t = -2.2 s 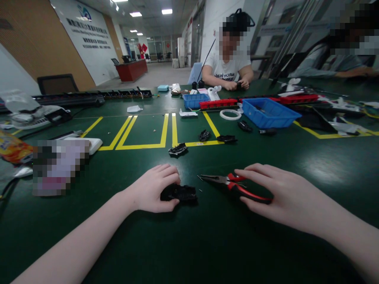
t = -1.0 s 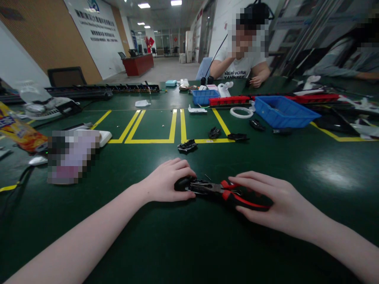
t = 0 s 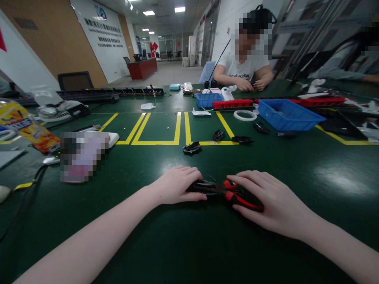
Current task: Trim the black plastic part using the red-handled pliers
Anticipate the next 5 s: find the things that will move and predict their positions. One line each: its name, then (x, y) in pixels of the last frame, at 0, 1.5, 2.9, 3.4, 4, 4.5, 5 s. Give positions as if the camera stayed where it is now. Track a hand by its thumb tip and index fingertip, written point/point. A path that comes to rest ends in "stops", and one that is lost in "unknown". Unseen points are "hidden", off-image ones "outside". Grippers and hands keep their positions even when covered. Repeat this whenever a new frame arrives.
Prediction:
red-handled needle-nose pliers: (229, 191) (214, 157) (214, 160) stops
black plastic part: (200, 188) (203, 166) stops
left hand: (207, 198)/(199, 185) (211, 176)/(196, 168) (211, 179)/(199, 167) (211, 175)/(196, 167) stops
right hand: (237, 204)/(227, 178) (215, 154)/(214, 152) (214, 158)/(214, 157) stops

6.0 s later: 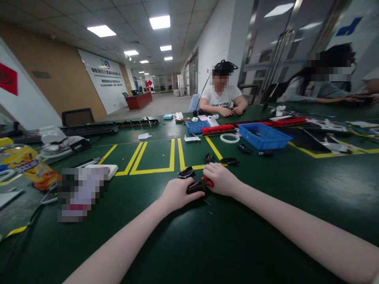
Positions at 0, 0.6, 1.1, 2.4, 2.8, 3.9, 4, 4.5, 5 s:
left hand: (203, 193)/(191, 190) (201, 190)/(192, 184) (202, 190)/(193, 186) (201, 189)/(192, 186) (200, 189)/(192, 184) (202, 190)/(193, 186) (201, 190)/(193, 185) (201, 190)/(193, 186) (200, 190)/(193, 182)

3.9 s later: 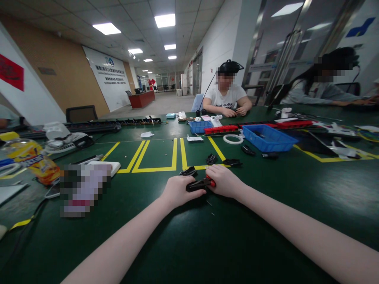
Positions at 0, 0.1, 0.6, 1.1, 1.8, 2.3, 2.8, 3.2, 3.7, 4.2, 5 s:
left hand: (204, 191)/(195, 187) (204, 191)/(195, 185) (204, 190)/(195, 187) (202, 191)/(195, 182) (201, 193)/(201, 178) (201, 191)/(199, 178) (200, 189)/(196, 177) (203, 194)/(198, 182) (205, 193)/(194, 188) (204, 193)/(190, 190) (205, 192)/(190, 191)

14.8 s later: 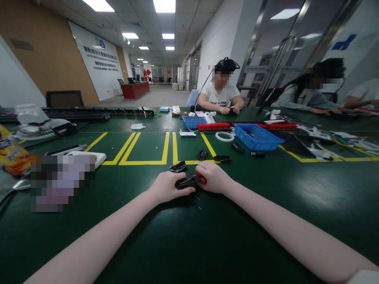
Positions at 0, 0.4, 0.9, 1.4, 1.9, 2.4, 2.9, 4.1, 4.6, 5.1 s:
red-handled needle-nose pliers: (200, 178) (199, 179) (199, 179) (199, 176) (199, 179) (198, 178) (199, 174) (203, 171) stops
black plastic part: (185, 185) (186, 185) (186, 184) (186, 184) (186, 185) (185, 185) (186, 184) (186, 190) (188, 188) (183, 175)
left hand: (194, 190)/(181, 187) (194, 189)/(182, 188) (194, 188)/(182, 188) (194, 188)/(183, 186) (194, 193)/(186, 184) (192, 191)/(191, 178) (193, 190)/(189, 180) (182, 192)/(195, 181) (185, 189)/(192, 185) (183, 178)/(188, 174)
right hand: (199, 179)/(198, 177) (198, 179)/(198, 177) (199, 179)/(198, 177) (198, 178)/(197, 174) (198, 180)/(198, 178) (197, 180)/(197, 177) (198, 176)/(196, 170) (201, 173)/(201, 169) stops

